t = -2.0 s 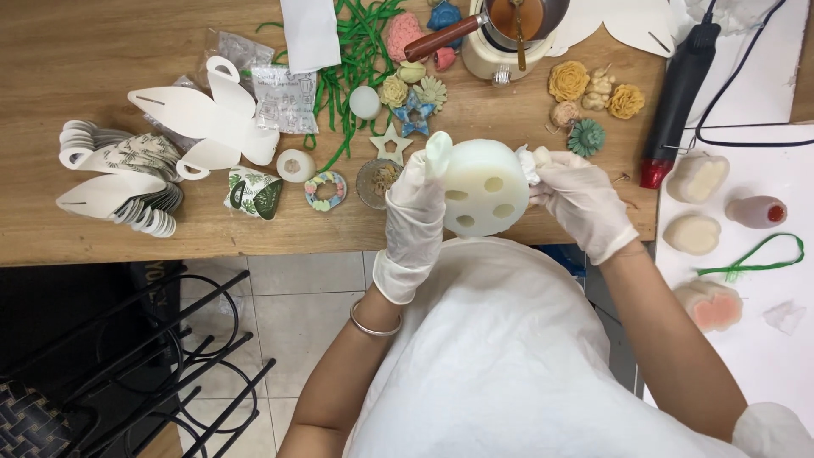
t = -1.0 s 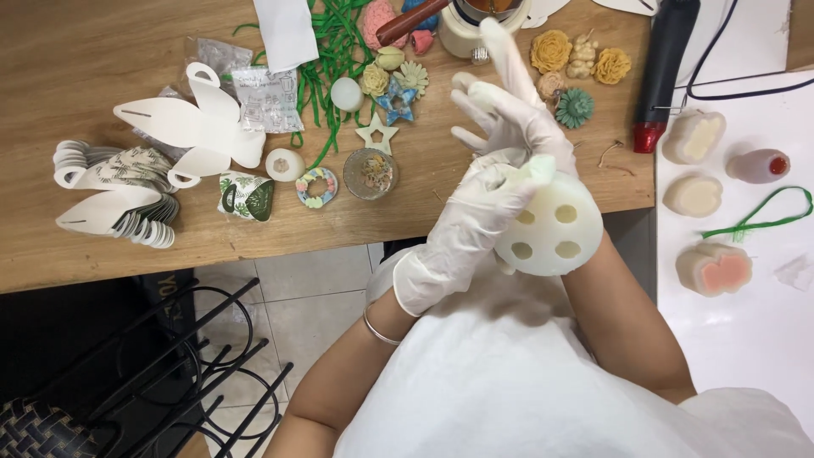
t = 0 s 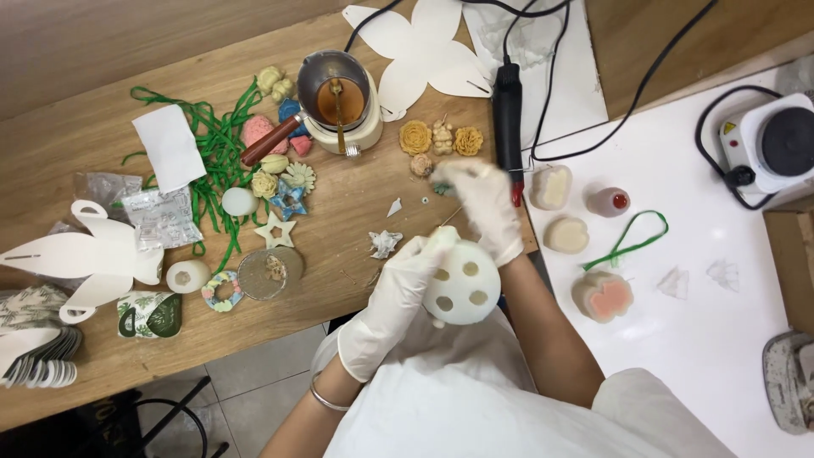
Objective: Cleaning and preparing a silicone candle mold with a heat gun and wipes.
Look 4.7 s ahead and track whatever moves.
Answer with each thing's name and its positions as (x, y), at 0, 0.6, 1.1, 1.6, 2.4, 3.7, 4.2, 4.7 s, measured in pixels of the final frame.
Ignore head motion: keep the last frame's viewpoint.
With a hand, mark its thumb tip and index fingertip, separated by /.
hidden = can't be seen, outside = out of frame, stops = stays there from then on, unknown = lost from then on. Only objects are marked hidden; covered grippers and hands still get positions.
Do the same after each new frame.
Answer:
round white silicone mold with four holes: (459, 282) (405, 224) (383, 216) (379, 218) stops
black heat gun with red nozzle: (507, 127) (524, 146) hidden hidden (490, 204) hidden hidden (550, 170)
left hand: (446, 242)/(458, 252) (362, 234)/(376, 210) (332, 206)/(367, 187) (332, 210)/(361, 190) stops
right hand: (450, 168)/(455, 153) (515, 79)/(537, 65) unknown

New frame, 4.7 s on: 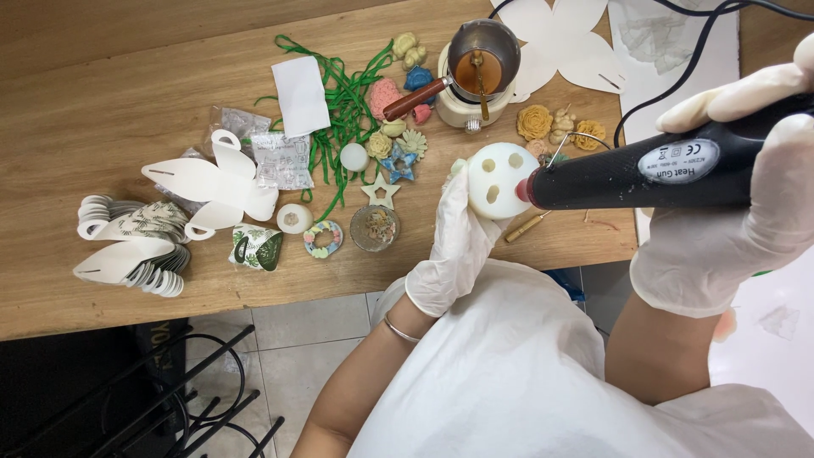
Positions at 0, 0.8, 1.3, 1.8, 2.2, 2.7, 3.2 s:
black heat gun with red nozzle: (680, 165) (660, 164) stops
right hand: outside/(801, 324) (741, 118)/(716, 151) (669, 118)/(706, 155) (679, 114)/(701, 161) (722, 105)/(735, 127) (663, 132)/(670, 141) (648, 189)/(652, 193)

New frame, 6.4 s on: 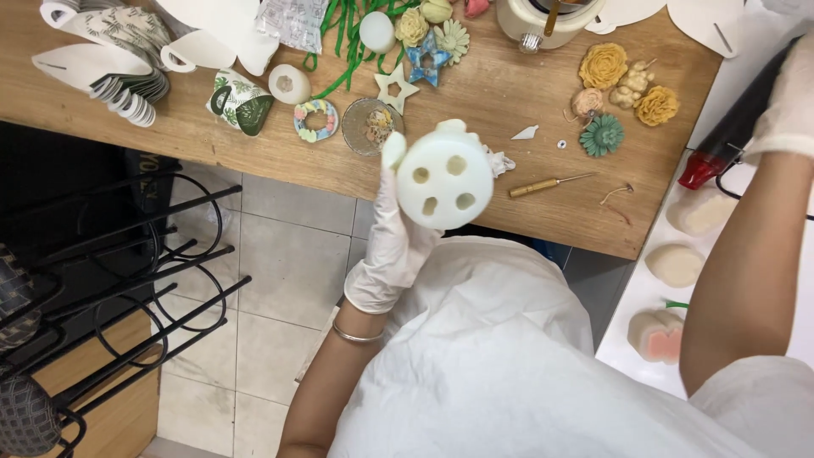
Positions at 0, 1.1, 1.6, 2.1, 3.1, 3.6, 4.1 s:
round white silicone mold with four holes: (444, 179) (404, 187) (420, 170) (428, 192) (419, 152) (411, 172) (402, 151)
black heat gun with red nozzle: (744, 114) (681, 101) stops
crumpled white wipe: (500, 163) (409, 220) (428, 207) (450, 212) (562, 217) (420, 211) (462, 195)
left hand: (383, 151)/(444, 129) (392, 172)/(402, 157) (402, 157)/(413, 144) (414, 168)/(423, 147) (368, 133)/(388, 106) (391, 156)/(398, 138) (401, 145)/(398, 108)
right hand: (791, 52)/(782, 61) (394, 218)/(423, 156) (420, 195)/(457, 147) (433, 215)/(430, 157) (569, 219)/(568, 226) (415, 199)/(455, 164) (453, 191)/(448, 148)

